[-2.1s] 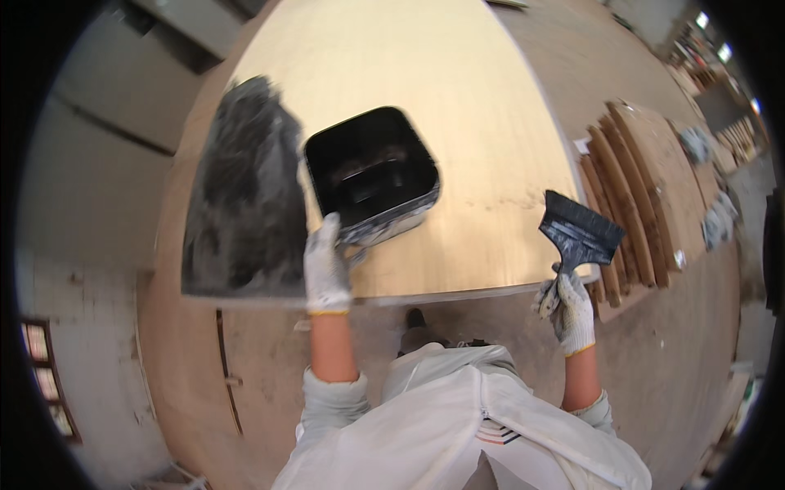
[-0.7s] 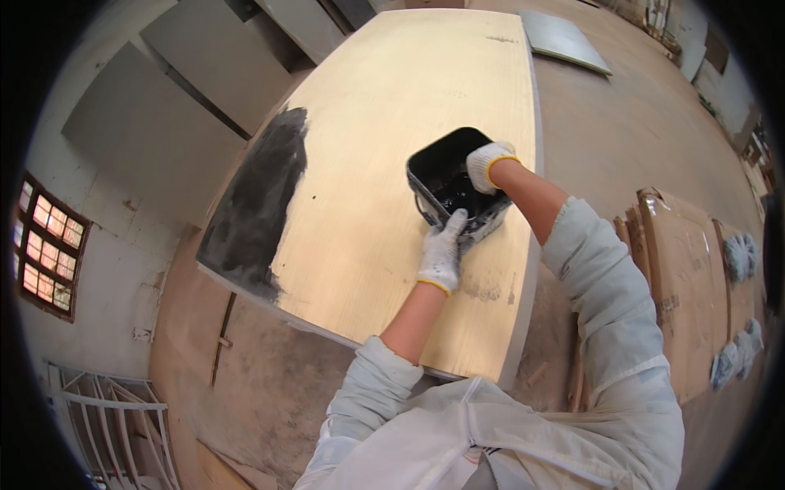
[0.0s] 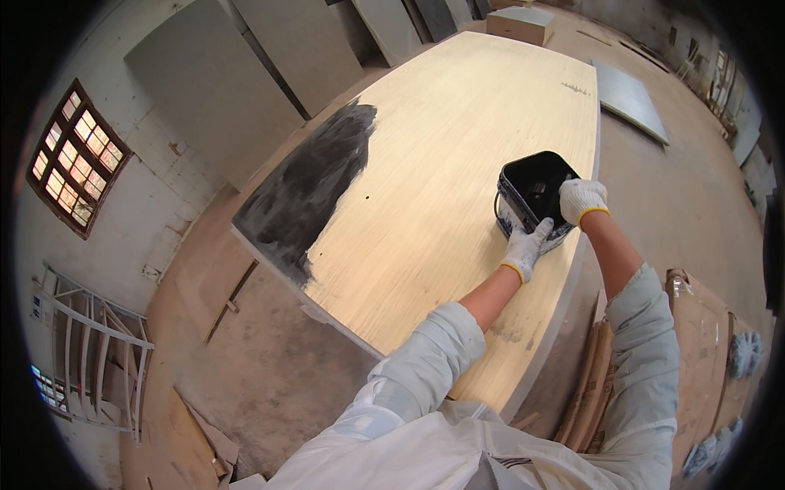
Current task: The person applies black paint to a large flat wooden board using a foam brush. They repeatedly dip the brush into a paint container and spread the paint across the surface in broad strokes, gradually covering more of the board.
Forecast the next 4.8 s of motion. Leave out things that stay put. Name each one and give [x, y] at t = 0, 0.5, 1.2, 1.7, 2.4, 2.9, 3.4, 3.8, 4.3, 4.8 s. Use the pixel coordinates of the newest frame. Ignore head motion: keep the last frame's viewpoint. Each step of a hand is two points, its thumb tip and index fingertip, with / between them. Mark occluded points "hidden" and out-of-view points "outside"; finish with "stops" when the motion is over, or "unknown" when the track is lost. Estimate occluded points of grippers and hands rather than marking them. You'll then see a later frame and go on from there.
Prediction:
wide black paint brush: [548, 200] [523, 172] [420, 187] [421, 137] [471, 146] [468, 146] [478, 171] [475, 172] [453, 147] [392, 142]
left hand: [548, 220]/[541, 220] [436, 317]/[429, 305] [368, 316]/[366, 304] [368, 319]/[369, 313] [369, 323]/[370, 310] [367, 321]/[367, 315] [365, 324]/[363, 315] [370, 325]/[371, 316] [372, 327]/[372, 327] [377, 342]/[379, 341]
right hand: [573, 206]/[573, 199] [555, 208]/[552, 180] [432, 197]/[437, 188] [430, 140]/[434, 138] [478, 157]/[484, 158] [474, 154]/[480, 154] [485, 180]/[490, 179] [480, 195]/[483, 190] [460, 155]/[464, 152] [408, 146]/[411, 147]

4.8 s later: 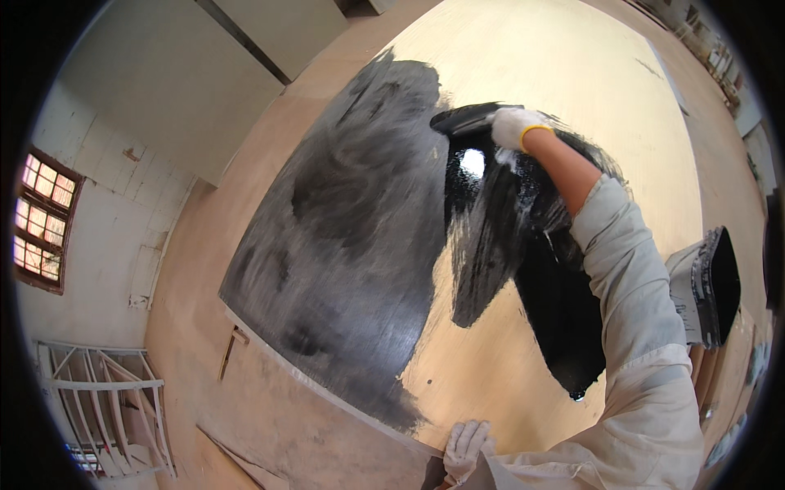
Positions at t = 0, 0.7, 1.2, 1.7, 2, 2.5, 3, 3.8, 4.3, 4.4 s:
wide black paint brush: [469, 120] [451, 117] [533, 124] [618, 180] [609, 163] [612, 180] [590, 198] [577, 178] [470, 288] [486, 250]
right hand: [501, 132]/[499, 130] [480, 124]/[480, 123] [547, 137]/[546, 138] [623, 197]/[623, 197] [608, 192]/[610, 192] [613, 203]/[614, 199] [621, 227]/[623, 224] [617, 195]/[598, 177] [527, 260]/[489, 265] [539, 253]/[502, 251]

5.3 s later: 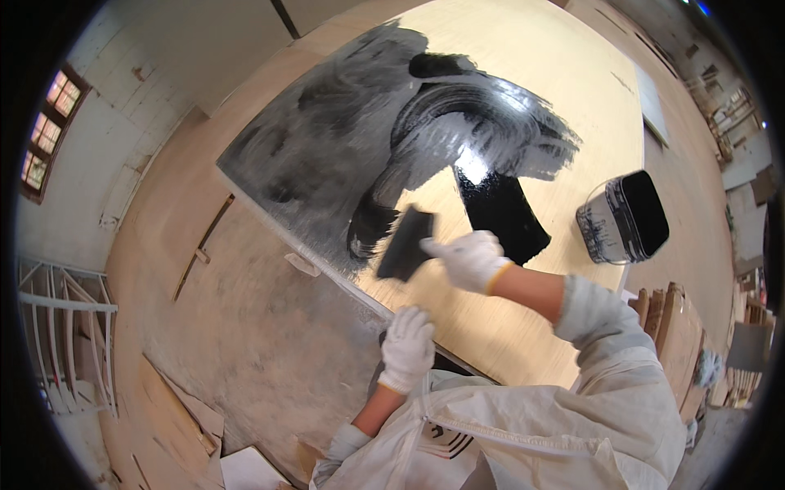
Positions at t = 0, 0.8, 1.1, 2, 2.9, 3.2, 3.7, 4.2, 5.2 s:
wide black paint brush: [410, 244] [504, 205] [462, 208] [392, 235] [454, 229] [385, 257] [370, 270] [454, 318] [494, 349]
left hand: [425, 337]/[431, 327] [330, 389]/[330, 386] [326, 411]/[327, 410] [328, 413]/[328, 411] [340, 434]/[342, 432] [373, 446]/[374, 444] [388, 475]/[388, 472] [410, 480]/[410, 478] [448, 484]/[448, 481]
right hand: [448, 260]/[439, 247] [523, 221]/[511, 205] [491, 222]/[476, 205] [445, 238]/[422, 226] [486, 221]/[465, 216] [426, 231]/[401, 243] [393, 234]/[377, 247] [469, 289]/[458, 295] [523, 322]/[499, 330]

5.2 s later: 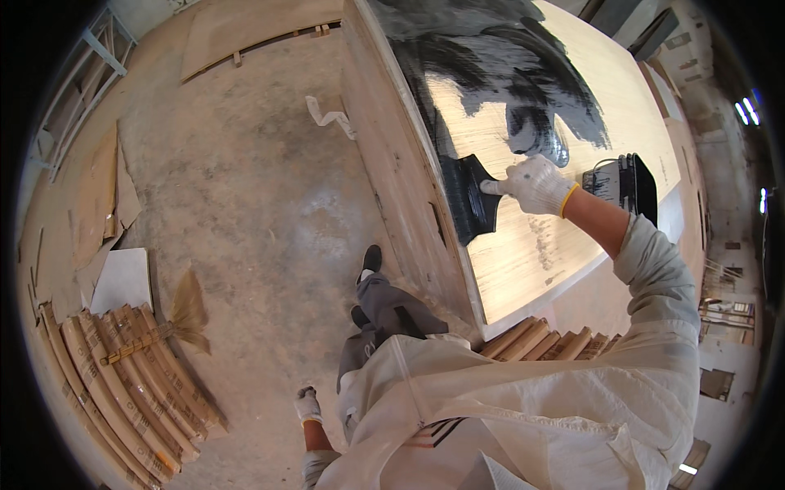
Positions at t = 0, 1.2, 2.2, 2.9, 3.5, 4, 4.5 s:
wide black paint brush: [470, 196] [425, 82] [485, 120] [437, 68] [482, 110] [501, 128] [475, 137]
left hand: [309, 387]/[311, 385] [262, 329]/[263, 328] [408, 126]/[417, 120] [406, 63]/[418, 64] [464, 81]/[473, 91] [493, 89]/[504, 105] [467, 98]/[473, 110]
right hand: [513, 178]/[484, 181] [459, 86]/[458, 88] [480, 138]/[488, 131] [461, 175]/[471, 162] [511, 322]/[519, 313] [456, 348]/[464, 344] [408, 345]/[419, 344]

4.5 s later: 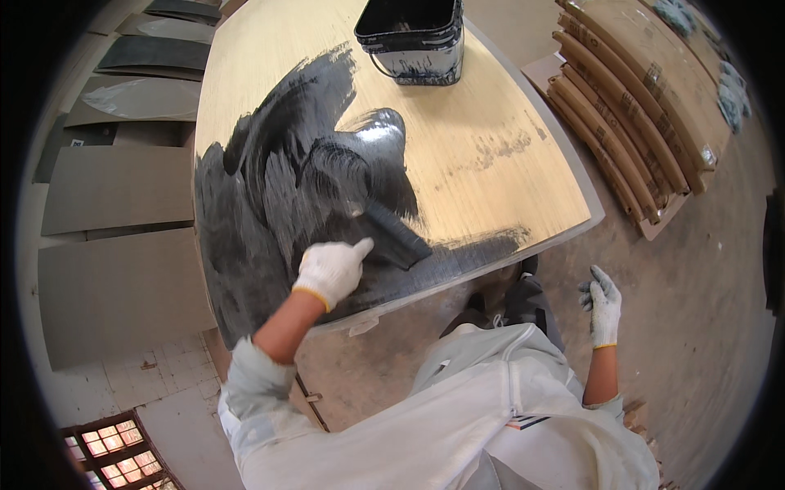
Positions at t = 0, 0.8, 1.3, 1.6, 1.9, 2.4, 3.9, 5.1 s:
wide black paint brush: [390, 236] [394, 231] [422, 250] [468, 251] [350, 294] [344, 291] [272, 154] [343, 140]
left hand: [352, 256]/[360, 240] [369, 260]/[372, 247] [423, 280]/[415, 278] [459, 280]/[448, 278] [352, 316]/[341, 305] [332, 320]/[325, 302] [245, 172]/[255, 159] [306, 154]/[323, 142]
right hand: [592, 282]/[592, 266] [584, 284]/[578, 270] [586, 281]/[578, 268] [579, 281]/[571, 269] [576, 284]/[569, 271] [573, 277]/[566, 265] [523, 380]/[529, 371] [559, 369]/[560, 361]

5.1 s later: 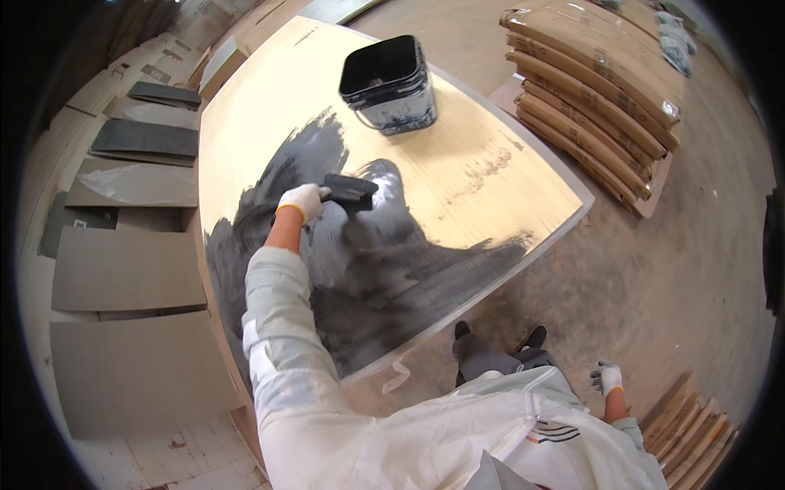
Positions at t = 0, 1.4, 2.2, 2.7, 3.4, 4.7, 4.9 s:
square black paint bucket: [389, 86] [389, 86] [389, 86] [389, 86] [389, 86] [385, 83] [364, 70]
wide black paint brush: [348, 192] [365, 190] [412, 259] [440, 261] [468, 218] [358, 62] [348, 66]
left hand: [318, 210]/[330, 197] [321, 191]/[345, 182] [395, 291]/[397, 267] [437, 298]/[423, 276] [497, 216]/[477, 231] [416, 108]/[407, 118] [390, 92]/[386, 97]
right hand: [599, 366]/[598, 359] [607, 354]/[607, 348] [647, 307]/[643, 303] [634, 223]/[627, 219] [553, 122]/[541, 135] [363, 46]/[360, 56] [350, 51]/[352, 60]

